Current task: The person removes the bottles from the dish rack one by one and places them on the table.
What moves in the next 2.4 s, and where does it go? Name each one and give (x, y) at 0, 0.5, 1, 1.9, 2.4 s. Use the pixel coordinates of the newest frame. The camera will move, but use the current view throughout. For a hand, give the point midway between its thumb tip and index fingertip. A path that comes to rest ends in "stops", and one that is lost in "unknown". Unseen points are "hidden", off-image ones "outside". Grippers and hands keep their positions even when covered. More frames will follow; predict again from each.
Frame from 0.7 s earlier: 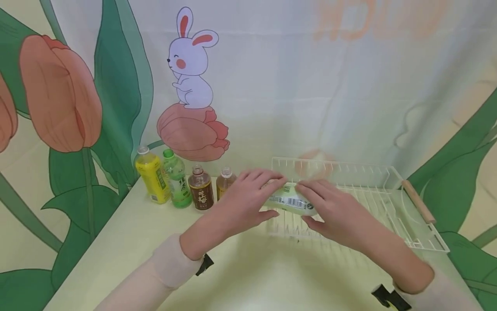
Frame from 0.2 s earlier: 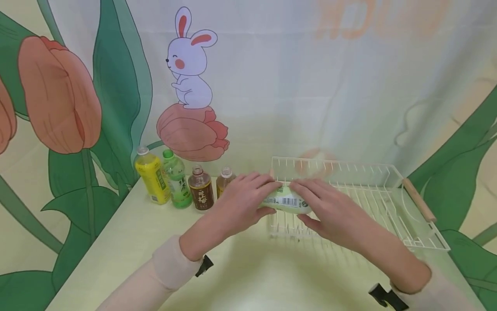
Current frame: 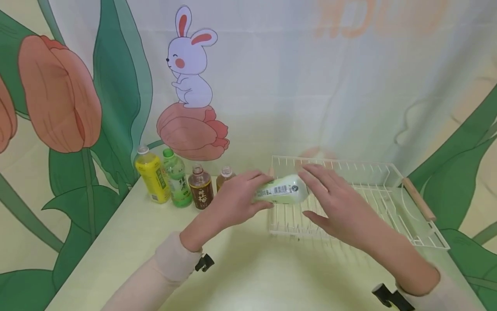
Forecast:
pale green and white bottle: (278, 190) (257, 177) (260, 184) (261, 183) (258, 187)
left hand: (272, 191) (257, 179) (261, 183) (258, 181) (258, 187)
right hand: (299, 190) (321, 191) (320, 217) (322, 223) (324, 223)

